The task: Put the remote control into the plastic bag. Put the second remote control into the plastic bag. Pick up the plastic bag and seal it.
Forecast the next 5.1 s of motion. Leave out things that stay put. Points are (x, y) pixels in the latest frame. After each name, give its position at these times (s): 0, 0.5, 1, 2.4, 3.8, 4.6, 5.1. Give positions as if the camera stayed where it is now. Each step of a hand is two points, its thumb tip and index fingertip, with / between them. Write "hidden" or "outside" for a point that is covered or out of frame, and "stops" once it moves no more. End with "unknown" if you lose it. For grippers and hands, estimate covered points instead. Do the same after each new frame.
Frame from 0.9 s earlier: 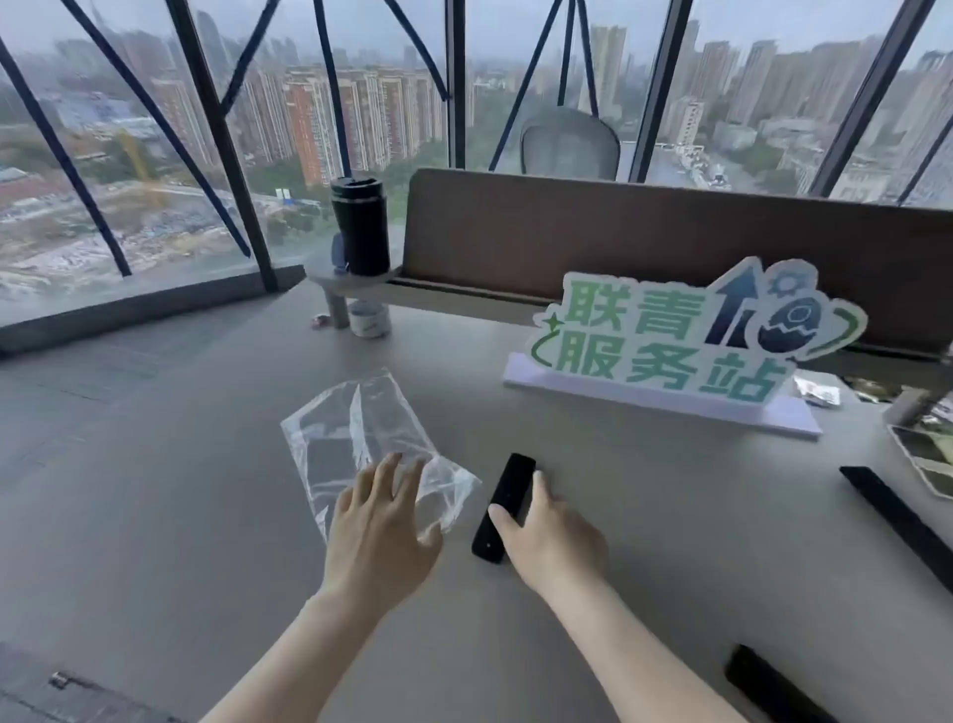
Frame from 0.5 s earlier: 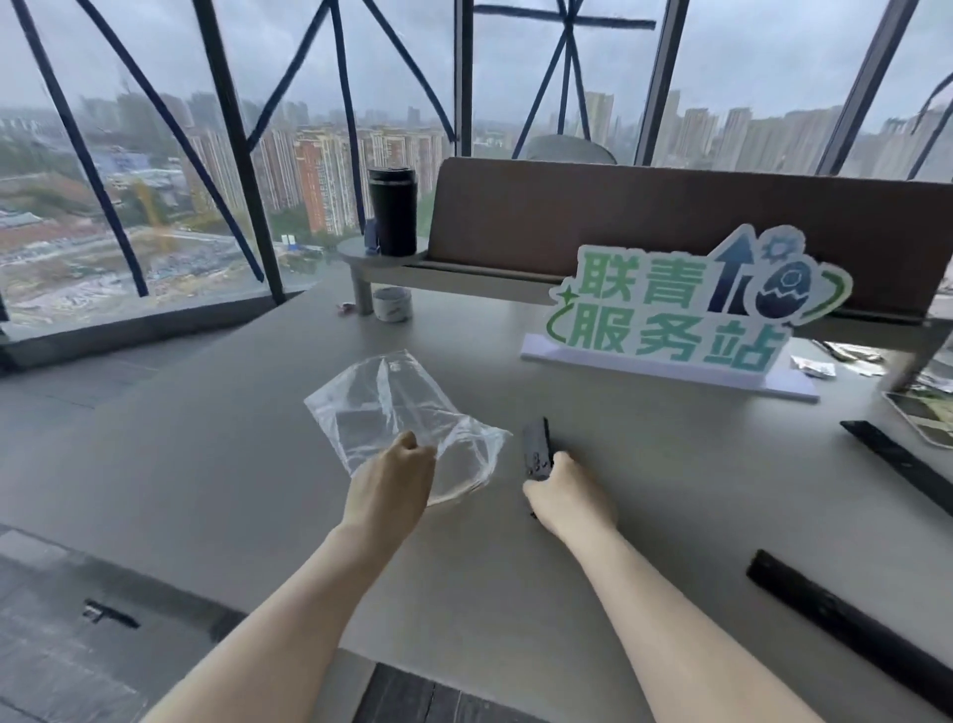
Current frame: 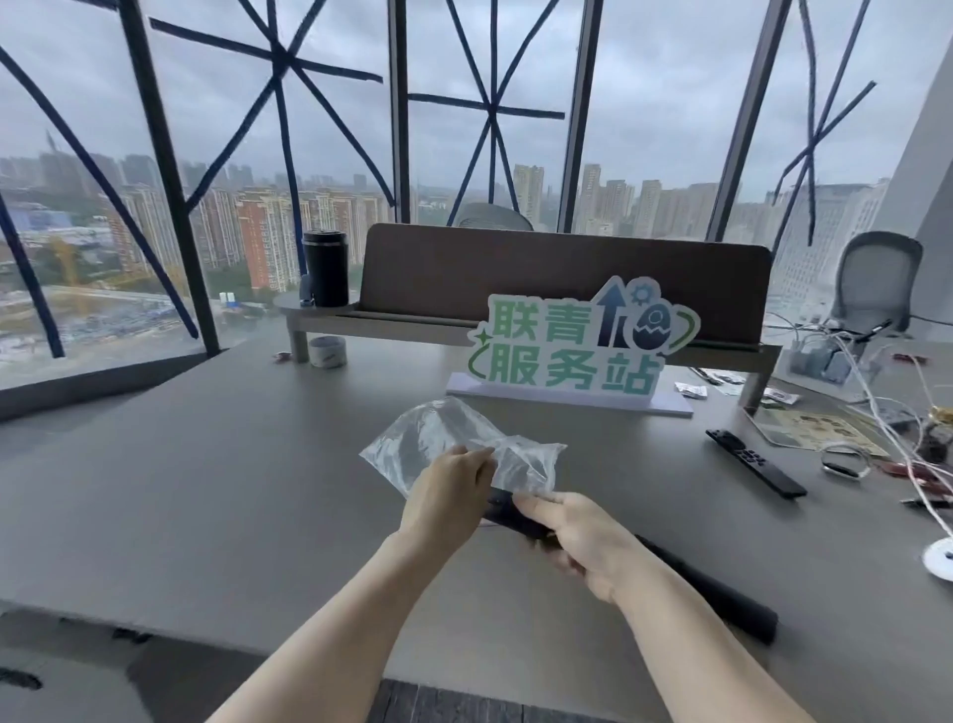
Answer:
clear plastic zip bag: (459, 450) (509, 486) (506, 486) (636, 453) (628, 503) (640, 461) (671, 462)
short black remote control: (514, 514) (521, 516) (520, 510) hidden hidden (632, 523) (646, 528)
long black remote control: (700, 587) (700, 587) (706, 545) hidden hidden (575, 496) (581, 503)
slim black remote control: (755, 462) (755, 462) (755, 462) (758, 465) hidden (643, 520) (658, 530)
left hand: (486, 458)/(484, 480) (534, 484)/(544, 479) (560, 473)/(554, 507) (715, 408)/(713, 420) (658, 542)/(655, 492) (581, 349)/(577, 329) (585, 336)/(585, 337)
right hand: (515, 501)/(515, 527) (723, 572)/(732, 565) (728, 543)/(739, 571) (781, 485)/(796, 480) (706, 510)/(698, 498) (744, 350)/(737, 359) (787, 324)/(785, 350)

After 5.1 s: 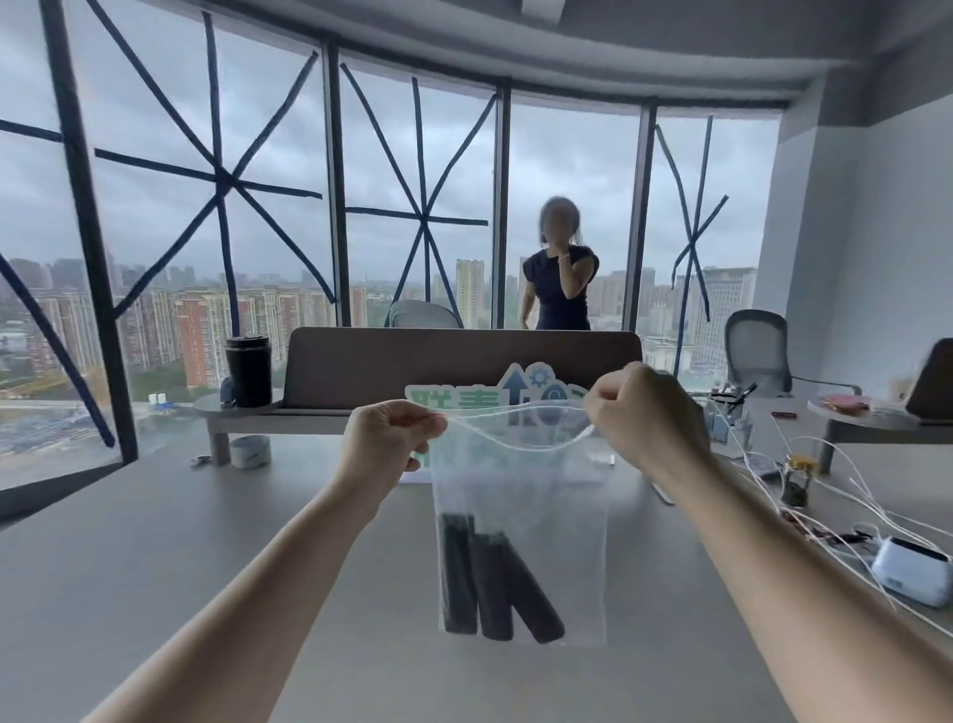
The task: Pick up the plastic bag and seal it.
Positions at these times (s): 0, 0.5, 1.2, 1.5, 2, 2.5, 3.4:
clear plastic zip bag: (521, 525) (512, 550) (508, 542) (503, 542) (454, 524) (421, 522) (275, 481)
short black remote control: (493, 586) (499, 611) (489, 608) (487, 609) (434, 589) (413, 594) hidden
long black remote control: (457, 574) (448, 606) (434, 592) (432, 591) (380, 573) (349, 575) hidden
slim black remote control: (529, 592) (513, 615) (519, 624) (515, 624) (464, 608) (439, 608) hidden
left hand: (445, 423)/(444, 424) (477, 425)/(475, 424) (472, 419)/(472, 421) (462, 416)/(461, 423) (391, 403)/(394, 405) (346, 395)/(347, 401) (208, 470)/(208, 471)
right hand: (591, 403)/(596, 422) (483, 421)/(487, 429) (479, 423)/(483, 434) (475, 412)/(483, 426) (528, 424)/(535, 440) (525, 411)/(535, 430) (328, 461)/(329, 471)

